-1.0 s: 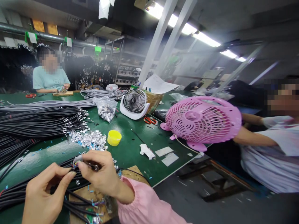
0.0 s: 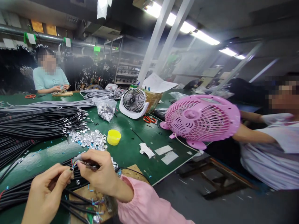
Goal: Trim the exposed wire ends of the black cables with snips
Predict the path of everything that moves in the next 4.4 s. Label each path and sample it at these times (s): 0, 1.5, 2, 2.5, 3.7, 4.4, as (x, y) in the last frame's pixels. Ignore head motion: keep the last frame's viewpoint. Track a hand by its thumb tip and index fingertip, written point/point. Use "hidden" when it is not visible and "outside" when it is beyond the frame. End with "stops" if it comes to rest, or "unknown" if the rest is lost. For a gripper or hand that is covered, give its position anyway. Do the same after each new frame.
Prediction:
dark metal snips: (91, 165) (102, 145) (96, 158) (88, 168) (89, 174) (89, 169)
black cable: (70, 169) (76, 164) hidden hidden hidden hidden
black cable: hidden hidden (69, 159) (72, 163) (69, 163) (70, 165)
left hand: (77, 168)/(73, 180) (76, 166)/(78, 167) (70, 162)/(74, 151) (72, 162)/(72, 174) (69, 163)/(70, 171) (76, 165)/(72, 174)
right hand: (75, 163)/(76, 172) (91, 139)/(85, 151) (82, 153)/(77, 161) (80, 157)/(76, 164) (77, 162)/(75, 171) (77, 161)/(73, 168)

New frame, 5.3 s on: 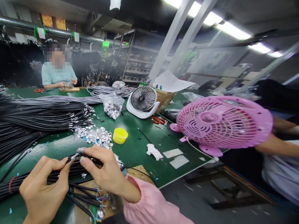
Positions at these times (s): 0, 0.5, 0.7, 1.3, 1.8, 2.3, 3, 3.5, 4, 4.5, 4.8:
dark metal snips: (96, 162) (97, 163) (96, 163) (85, 182) (79, 176) (94, 154) (92, 162) (91, 160) (94, 157) (94, 161) (94, 160)
black cable: (69, 160) (70, 160) (70, 159) (72, 167) (71, 159) (73, 158) (67, 157) (73, 160) (74, 163) stops
left hand: (67, 159)/(67, 168) (69, 161)/(69, 169) (73, 160)/(71, 167) (78, 163)/(68, 185) (74, 159)/(70, 171) (74, 157)/(72, 164) (74, 156)/(70, 166) (76, 161)/(74, 168) (70, 163)/(73, 170) (71, 164)/(75, 168) (71, 163)/(75, 169)
right hand: (79, 158)/(74, 164) (78, 163)/(79, 172) (78, 164)/(79, 170) (78, 168)/(75, 165) (73, 162)/(73, 167) (80, 150)/(79, 153) (77, 160)/(77, 164) (77, 157)/(77, 161) (79, 159)/(84, 167) (81, 161)/(83, 170) (83, 159)/(89, 170)

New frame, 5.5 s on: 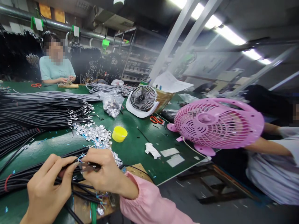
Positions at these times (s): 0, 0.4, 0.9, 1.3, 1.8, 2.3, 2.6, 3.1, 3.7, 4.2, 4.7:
dark metal snips: (90, 167) (95, 157) (95, 160) (96, 160) (96, 159) (93, 156) (87, 158) (78, 149) (87, 151) (84, 162) (92, 149)
black cable: (76, 161) (69, 157) (69, 158) (70, 158) (69, 156) (74, 158) (73, 157) (64, 151) (70, 156) stops
left hand: (72, 160)/(77, 160) (67, 159)/(71, 157) (66, 159)/(71, 158) (66, 159)/(71, 156) (67, 157)/(67, 158) (77, 157)/(76, 164) (73, 157)/(75, 160) (65, 154)/(67, 156) (76, 156)/(71, 162) (75, 158)/(68, 167) (74, 158)/(70, 165)
right hand: (79, 167)/(81, 173) (82, 153)/(73, 157) (77, 159)/(79, 172) (80, 156)/(77, 163) (80, 155)/(78, 167) (76, 157)/(78, 159) (75, 157)/(74, 159) (66, 149)/(74, 158) (71, 153)/(81, 160) (76, 145)/(81, 155) (77, 146)/(84, 155)

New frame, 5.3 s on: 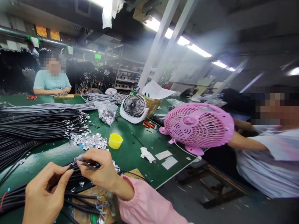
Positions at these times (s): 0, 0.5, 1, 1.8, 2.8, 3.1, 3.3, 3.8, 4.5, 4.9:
dark metal snips: (90, 164) (90, 162) (90, 164) (90, 165) (91, 157) (92, 157) (92, 160) (91, 169) (91, 169) (91, 166)
black cable: (71, 167) (73, 168) (73, 167) (72, 168) (72, 167) (71, 167) (64, 165) (65, 169) stops
left hand: (73, 169)/(68, 178) (76, 169)/(70, 178) (76, 169)/(70, 179) (72, 167)/(71, 179) (74, 167)/(77, 162) (74, 168)/(70, 164) (75, 168)/(65, 166) (67, 172)/(66, 171) (70, 167)/(67, 176) (66, 168)/(63, 184)
right hand: (76, 165)/(73, 167) (77, 165)/(78, 168) (77, 166)/(79, 170) (76, 172)/(82, 176) (74, 169)/(82, 174) (76, 163)/(75, 166) (76, 160)/(71, 157) (69, 172)/(73, 181) (74, 167)/(72, 172) (74, 169)/(77, 173)

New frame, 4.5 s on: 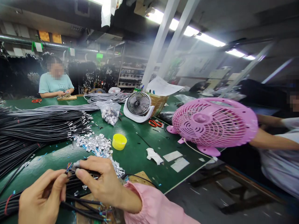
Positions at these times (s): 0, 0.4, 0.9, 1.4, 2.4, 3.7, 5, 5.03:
dark metal snips: (93, 173) (93, 169) (83, 178) (85, 181) (97, 163) (94, 175) (96, 169) (96, 170)
black cable: (65, 172) (65, 174) (71, 174) (73, 178) (74, 178) (72, 172) (72, 175) (72, 175)
left hand: (69, 171)/(68, 180) (66, 173)/(64, 188) (82, 176)/(78, 185) (76, 174)/(68, 199) (77, 172)/(71, 190) (73, 173)/(71, 184) (81, 176)/(69, 188) (80, 176)/(69, 187)
right hand: (74, 171)/(73, 176) (75, 173)/(79, 177) (74, 180)/(70, 177) (74, 178)/(84, 183) (77, 167)/(89, 178) (78, 173)/(78, 175) (71, 178)/(66, 164) (72, 178)/(67, 164)

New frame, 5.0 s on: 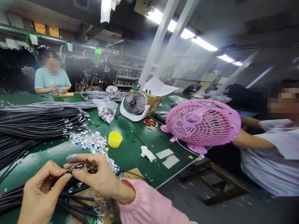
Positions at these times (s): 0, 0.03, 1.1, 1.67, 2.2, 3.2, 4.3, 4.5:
dark metal snips: (92, 166) (91, 166) (100, 141) (88, 162) (90, 163) (89, 168) (83, 165) (84, 166)
black cable: (67, 172) (67, 172) (82, 173) hidden hidden hidden hidden hidden
left hand: (76, 173)/(63, 184) (75, 173)/(64, 184) (82, 173)/(82, 177) (72, 166)/(68, 168) (72, 167)/(72, 169) (70, 169)/(70, 176) (70, 163)/(63, 183) (67, 165)/(55, 189)
right hand: (66, 175)/(61, 161) (67, 174)/(62, 161) (88, 142)/(77, 142) (71, 164)/(77, 176) (76, 162)/(81, 177) (74, 165)/(73, 172) (71, 168)/(67, 168) (72, 169)/(69, 176)

